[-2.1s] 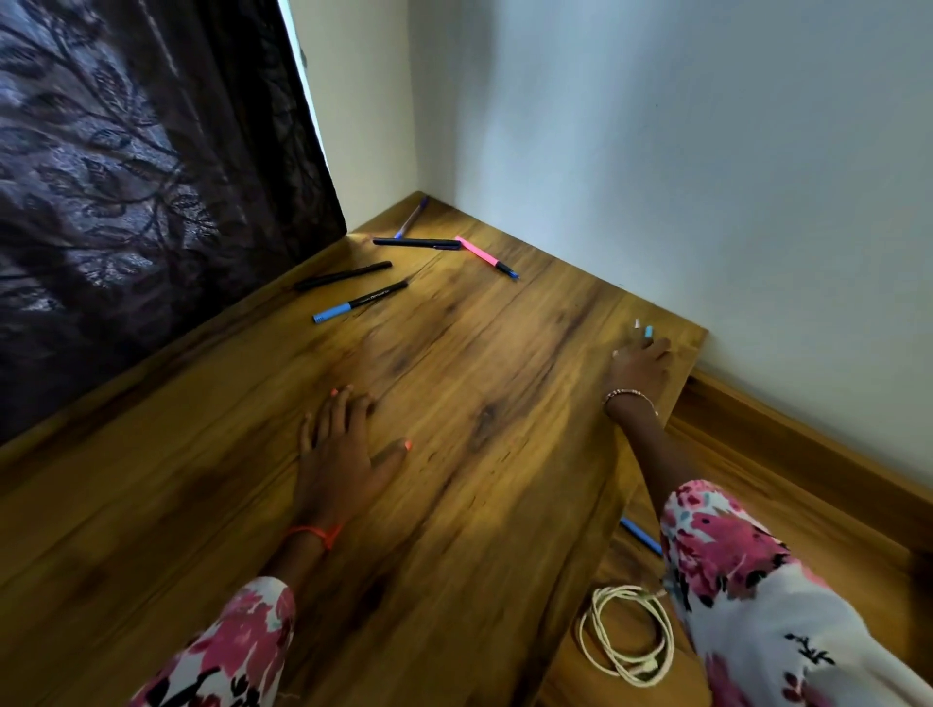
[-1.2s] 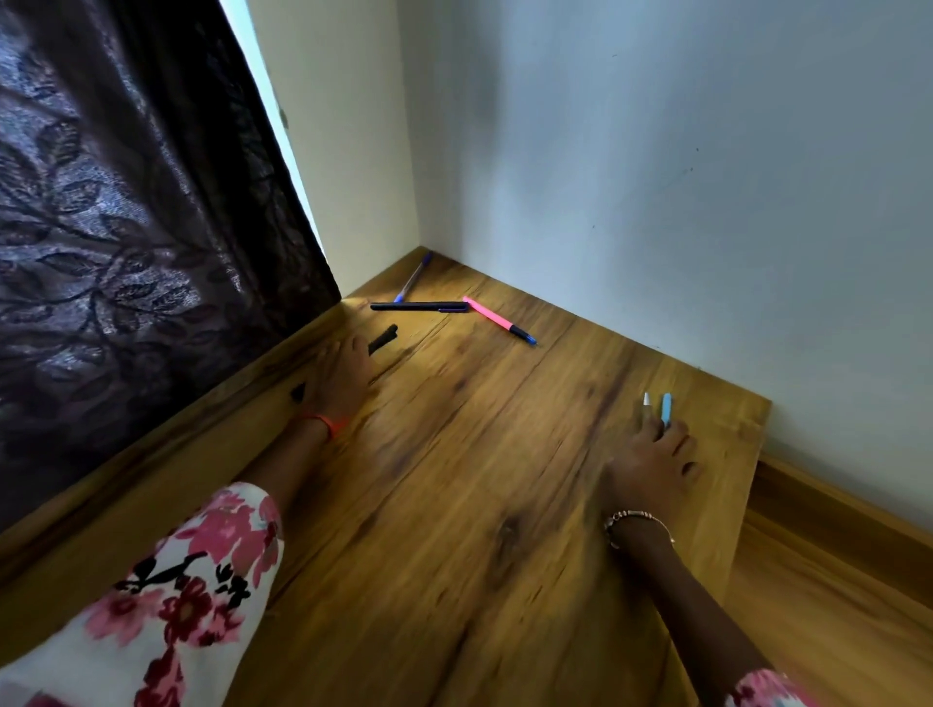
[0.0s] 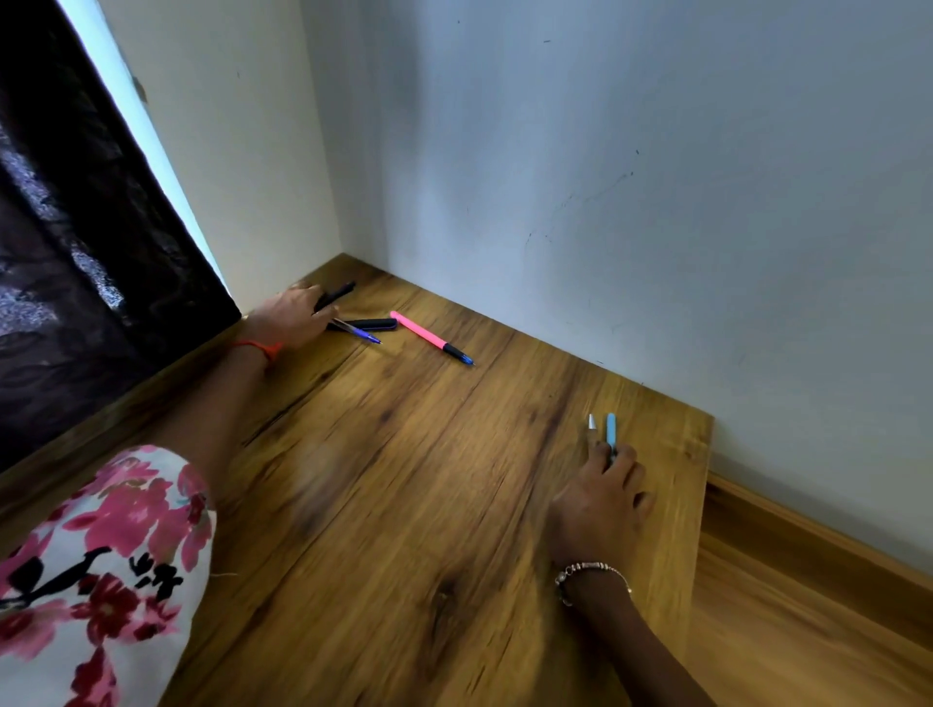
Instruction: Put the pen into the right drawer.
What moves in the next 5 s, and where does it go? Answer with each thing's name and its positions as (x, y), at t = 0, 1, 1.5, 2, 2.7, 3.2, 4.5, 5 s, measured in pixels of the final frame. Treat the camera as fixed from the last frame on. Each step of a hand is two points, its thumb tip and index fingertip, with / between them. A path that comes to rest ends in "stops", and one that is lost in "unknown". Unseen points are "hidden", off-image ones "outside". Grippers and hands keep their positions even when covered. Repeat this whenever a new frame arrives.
pink pen: (432, 338) (410, 417) outside outside outside outside outside outside
light blue pen: (611, 437) (616, 439) outside outside outside stops
silver-brown pen: (592, 436) (587, 425) (745, 615) (744, 674) (693, 601) hidden outside outside
black pen with clip: (362, 325) (448, 375) (640, 699) outside outside outside hidden outside
black pen: (332, 296) (449, 370) outside outside outside outside hidden outside
blue ballpoint pen: (347, 327) (462, 393) (611, 619) outside (658, 691) (655, 689) hidden (641, 662)
left hand: (341, 304)/(320, 308) (444, 394)/(424, 399) (661, 662)/(695, 695) outside outside outside/(716, 693) unknown
right hand: (584, 477)/(605, 441) (594, 469)/(608, 434) (726, 648)/(724, 625) outside/(748, 691) (728, 629)/(705, 595) (711, 666)/(717, 682) (858, 680)/(848, 674) outside

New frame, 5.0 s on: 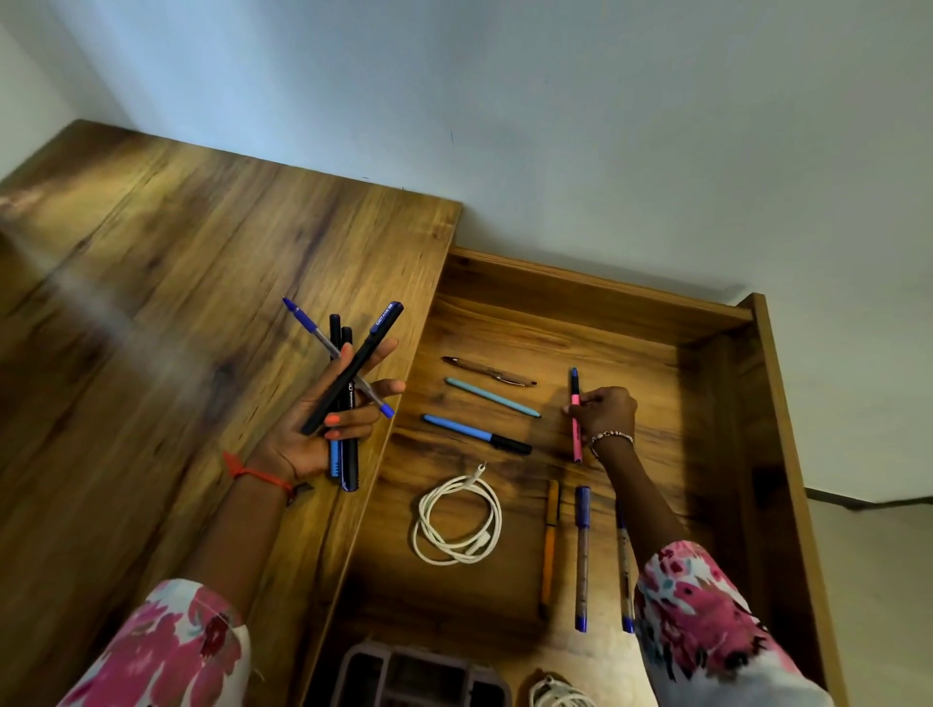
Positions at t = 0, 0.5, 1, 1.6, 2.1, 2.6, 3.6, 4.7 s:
black pen with clip: (353, 367) (350, 364) (513, 276) (498, 341) (511, 346) stops
black pen: (348, 411) (349, 420) (348, 413) (345, 411) (351, 416) (421, 357) (629, 441) (646, 441)
black marker with blue cap: (334, 399) (334, 402) (336, 400) (333, 396) (339, 401) (424, 337) (612, 416) (616, 420)
blue ballpoint pen: (338, 357) (333, 356) (342, 358) (341, 356) (347, 362) (461, 311) (626, 392) (669, 431)
left hand: (369, 347)/(423, 352) (339, 337)/(371, 372) (348, 353)/(385, 361) (356, 348)/(395, 359) (365, 371)/(388, 375) (369, 348)/(422, 368) (367, 343)/(424, 353) (377, 375)/(407, 366)
right hand: (562, 410)/(577, 408) (363, 335)/(369, 354) (511, 266)/(503, 259) (500, 336)/(489, 327) (319, 348)/(364, 353) (439, 292)/(436, 307) (612, 388)/(613, 396) (672, 433)/(668, 440)

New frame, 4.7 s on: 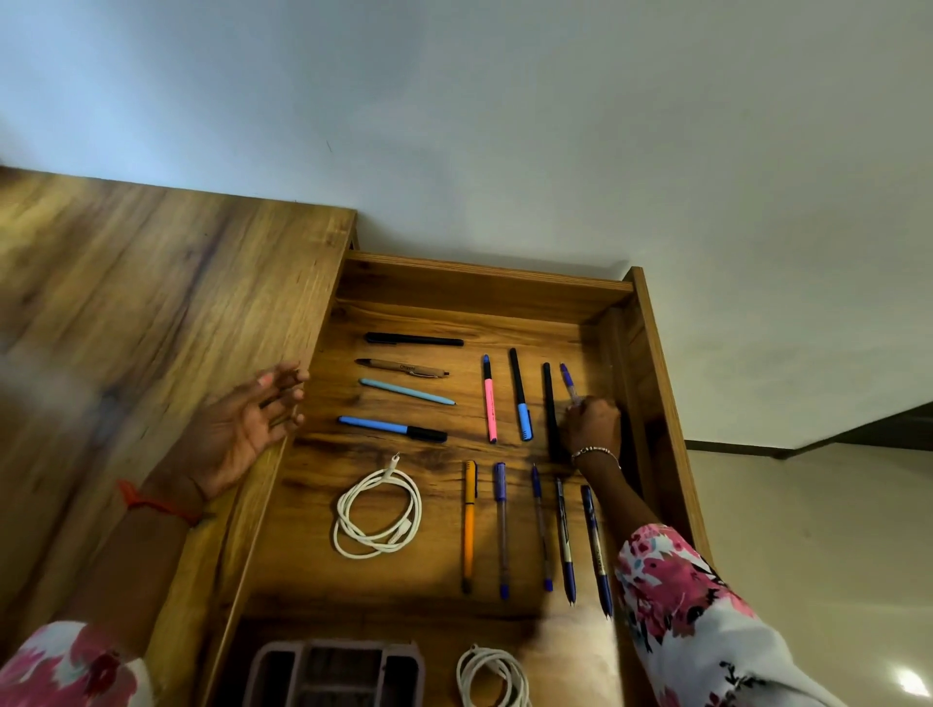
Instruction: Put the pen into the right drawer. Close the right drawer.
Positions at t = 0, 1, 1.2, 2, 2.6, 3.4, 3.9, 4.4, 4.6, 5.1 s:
wooden drawer: (459, 496) (459, 496) (459, 496) (459, 496) (486, 479) (491, 489) (459, 487) (415, 492) (402, 493) (367, 482)
right hand: (576, 401)/(575, 409) (598, 431)/(603, 416) (634, 484)/(629, 458) (654, 521)/(616, 497) (689, 534)/(627, 501) (681, 536)/(626, 513) (644, 534)/(577, 507) (577, 538)/(506, 502) (541, 533)/(473, 497) (442, 521)/(378, 489)

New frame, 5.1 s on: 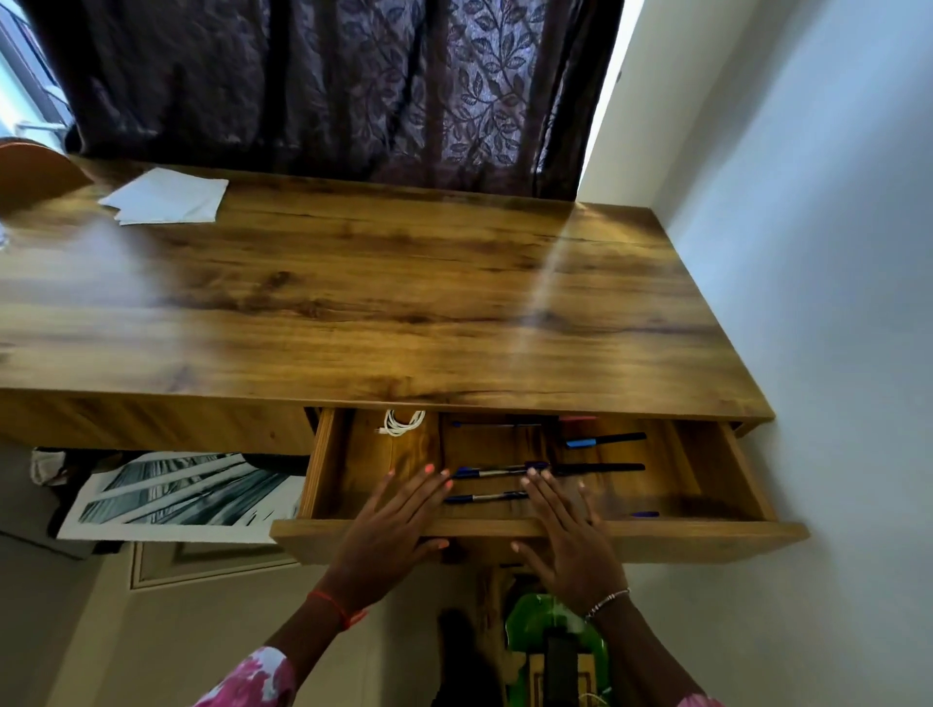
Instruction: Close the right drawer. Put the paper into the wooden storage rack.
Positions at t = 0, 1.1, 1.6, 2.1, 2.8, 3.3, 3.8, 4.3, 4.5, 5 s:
wooden drawer: (528, 484) (534, 432) (538, 427) (538, 427) hidden hidden hidden hidden hidden hidden
left hand: (445, 530)/(437, 492) (448, 421)/(430, 384) (446, 424)/(439, 377) (310, 348)/(283, 304) (64, 321)/(47, 275) (80, 260)/(68, 230) (116, 202)/(94, 187) (118, 187)/(114, 197) (123, 189)/(124, 202) (130, 199)/(135, 211)
right hand: (513, 542)/(527, 484) (511, 445)/(508, 379) (499, 422)/(505, 385) (386, 339)/(395, 320) (165, 311)/(185, 300) (176, 236)/(188, 245) (196, 197)/(211, 213) (200, 195)/(205, 214) (199, 198)/(209, 213) (208, 223)/(214, 221)

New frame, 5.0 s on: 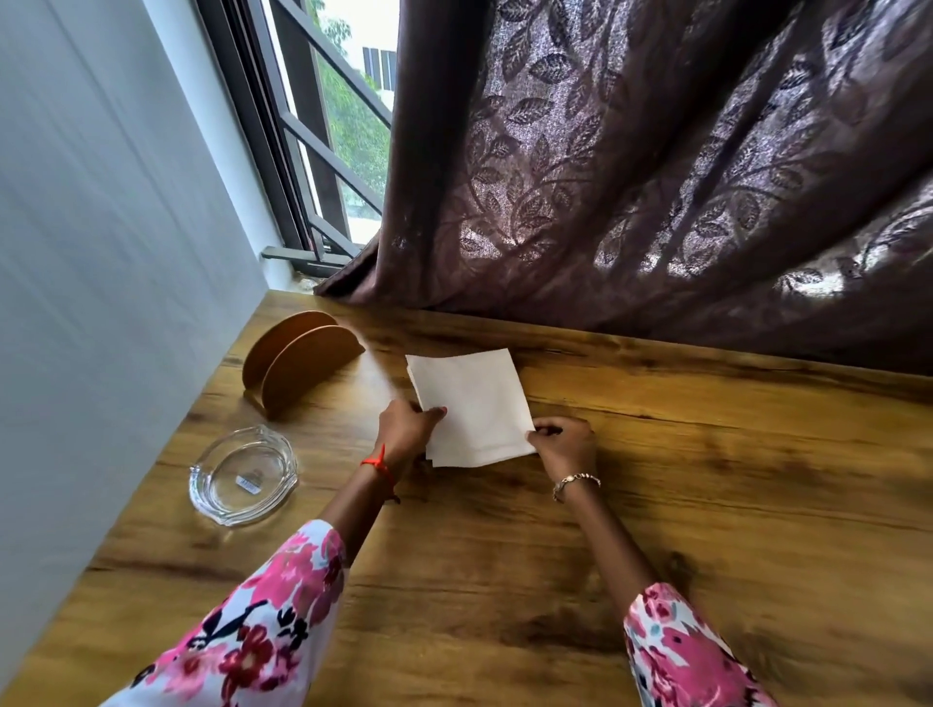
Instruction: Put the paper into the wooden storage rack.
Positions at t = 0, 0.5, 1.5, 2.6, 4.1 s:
white paper napkins: (472, 408) (479, 422) (469, 435) (449, 479) (441, 485)
left hand: (440, 406)/(433, 411) (433, 425)/(442, 398) (396, 472)/(404, 432) (399, 495)/(347, 452) (373, 485)/(367, 452)
right hand: (530, 435)/(529, 425) (541, 408)/(548, 399) (525, 430)/(523, 418) (503, 451)/(503, 436) (502, 499)/(496, 461)

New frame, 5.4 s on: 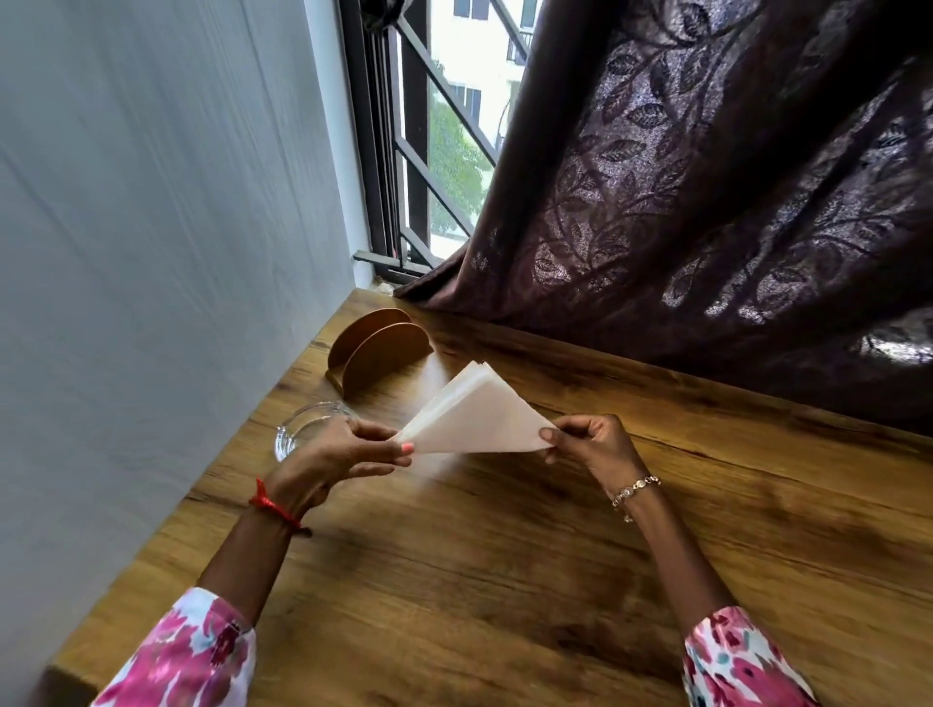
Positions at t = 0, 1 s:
white paper napkins: (477, 417) (366, 324)
left hand: (409, 448)/(409, 442) (322, 370)/(313, 367)
right hand: (541, 435)/(536, 431) (426, 321)/(419, 328)

